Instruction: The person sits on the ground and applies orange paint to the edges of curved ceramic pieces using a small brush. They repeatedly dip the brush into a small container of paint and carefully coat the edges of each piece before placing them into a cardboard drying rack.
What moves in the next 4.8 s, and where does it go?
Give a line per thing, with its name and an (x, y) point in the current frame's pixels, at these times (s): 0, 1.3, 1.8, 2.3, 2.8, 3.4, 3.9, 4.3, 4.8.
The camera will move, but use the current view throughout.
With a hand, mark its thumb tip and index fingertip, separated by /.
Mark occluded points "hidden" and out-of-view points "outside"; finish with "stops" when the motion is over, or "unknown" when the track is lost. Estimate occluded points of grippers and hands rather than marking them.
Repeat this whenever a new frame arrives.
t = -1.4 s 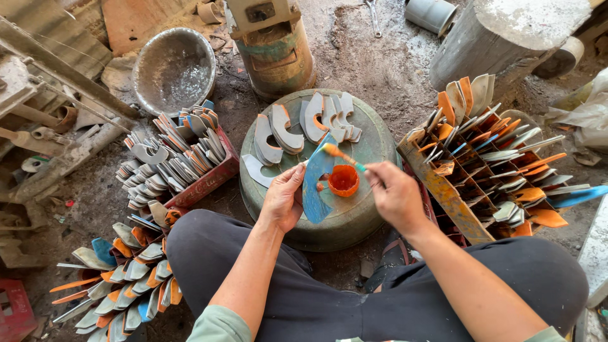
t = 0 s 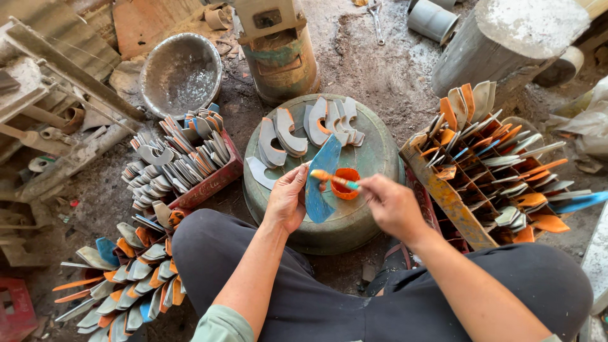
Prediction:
blue curved flat piece: (317, 181) (318, 178) (323, 182) (342, 175) (417, 203) (517, 184) (495, 195) (483, 199) (476, 206)
paint-stained green toothbrush: (340, 181) (355, 176) (345, 173) (401, 143) (436, 174) (514, 166) (478, 197) (468, 204) (458, 202)
left hand: (302, 167)/(316, 162) (302, 165)/(316, 162) (309, 168)/(321, 165) (338, 175)/(339, 158) (408, 225)/(405, 175) (418, 223)/(415, 179) (407, 220)/(405, 177) (406, 217)/(401, 173) (401, 215)/(395, 171)
right hand: (362, 190)/(361, 184) (378, 187)/(376, 179) (368, 183)/(368, 178) (395, 175)/(411, 165) (430, 202)/(435, 206) (538, 189)/(540, 181) (509, 208)/(512, 201) (496, 207)/(495, 204) (486, 205)/(494, 204)

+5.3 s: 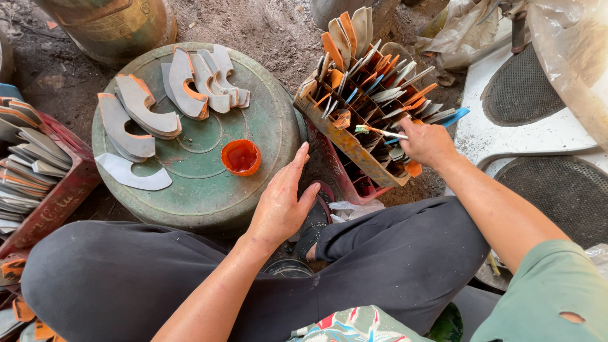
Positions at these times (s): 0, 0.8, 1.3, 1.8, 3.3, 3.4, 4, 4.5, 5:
blue curved flat piece: (392, 141) (410, 143) (404, 141) (409, 141) stops
paint-stained green toothbrush: (382, 132) (522, 124) (522, 135) (519, 133) (516, 126) stops
left hand: (319, 188)/(303, 141) (408, 141)/(383, 168) (404, 146)/(388, 166) (415, 148)/(393, 169) (408, 139)/(403, 177) (410, 138)/(404, 177) (407, 139)/(396, 160) stops
right hand: (404, 138)/(407, 129) (499, 141)/(499, 140) (500, 149)/(504, 146) (499, 146)/(501, 145) (495, 139)/(498, 137) stops

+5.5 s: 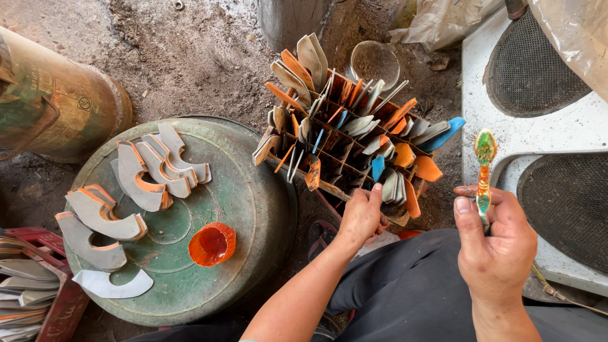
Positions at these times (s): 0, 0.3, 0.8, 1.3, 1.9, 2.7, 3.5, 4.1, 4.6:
paint-stained green toothbrush: (484, 178) (483, 177) (480, 176) (473, 176) (480, 178) (512, 183) (503, 184) (500, 182) (498, 180)
left hand: (378, 183)/(376, 201) (377, 186)/(357, 168) (381, 166)/(369, 167) (380, 184)/(367, 153) (381, 187)/(384, 166) (370, 192)/(382, 174) (368, 189)/(380, 175) (365, 198)/(384, 172) (375, 196)/(383, 178)
right hand: (461, 201)/(465, 193) (460, 201)/(466, 193) (460, 199)/(463, 194) (458, 198)/(461, 194) (465, 203)/(470, 198) (486, 214)/(487, 203) (483, 212)/(483, 205) (480, 210)/(480, 204) (478, 212)/(477, 203)

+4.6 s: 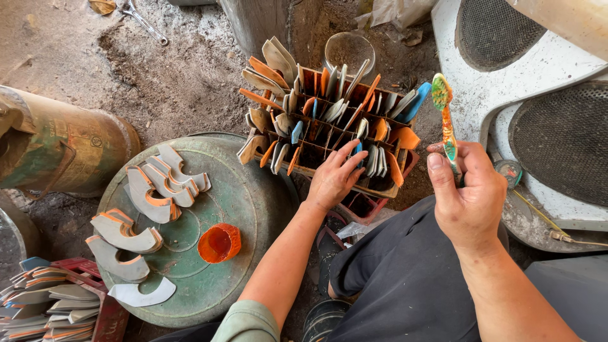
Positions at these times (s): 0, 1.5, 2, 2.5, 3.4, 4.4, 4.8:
blue curved flat piece: (357, 152) (359, 156) (358, 158) (357, 160) (368, 166) stops
paint-stained green toothbrush: (447, 123) (446, 126) (443, 127) (443, 128) (481, 110) (435, 161) hidden
yellow divided crate of flat pieces: (330, 130) (330, 130) (330, 130) (330, 130) (330, 130) (333, 133) (344, 126)
left hand: (362, 171)/(365, 153) (353, 183)/(364, 156) (353, 189)/(363, 166) (360, 187)/(357, 156) (348, 182)/(340, 167) (319, 165)/(332, 165) (323, 157)/(333, 157)
right hand: (434, 156)/(436, 150) (433, 153)/(437, 150) (430, 154)/(433, 151) (430, 154)/(434, 151) (462, 144)/(456, 150) (419, 174)/(416, 183) (397, 184)/(389, 191)

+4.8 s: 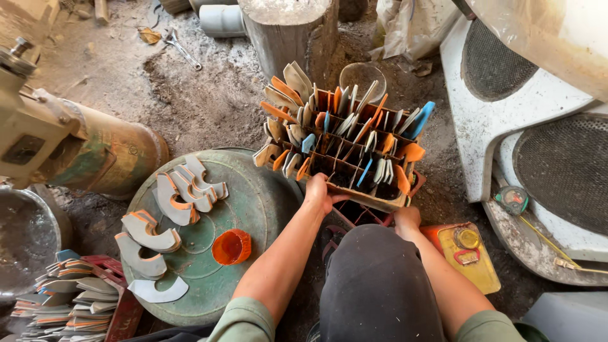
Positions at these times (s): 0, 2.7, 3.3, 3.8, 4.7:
paint-stained green toothbrush: hidden hidden outside (255, 201) (378, 126)
yellow divided crate of flat pieces: (346, 147) (325, 155) stops
red plastic crate: (366, 209) (351, 114) outside hidden hidden
left hand: (325, 176)/(334, 176) (338, 196)/(343, 148) outside outside (383, 289)/(378, 244)
right hand: (396, 206)/(389, 213) (401, 182)/(403, 166) outside (259, 232)/(263, 235) (366, 138)/(372, 137)

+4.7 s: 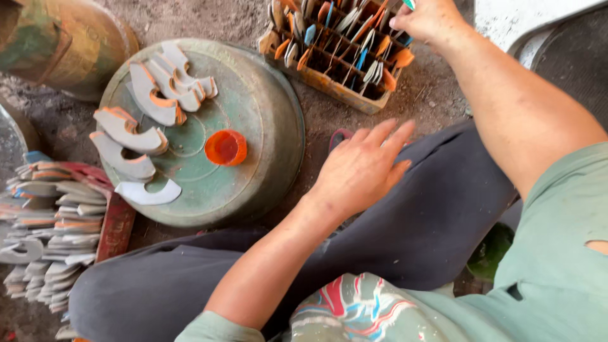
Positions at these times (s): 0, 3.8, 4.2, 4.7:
blue curved flat piece: (361, 59) (361, 59) (361, 59) (366, 41)
paint-stained green toothbrush: (409, 4) hidden outside outside
left hand: (409, 165)/(410, 119) (251, 165)/(247, 162) (330, 59)/(327, 61) (369, 48)/(359, 38)

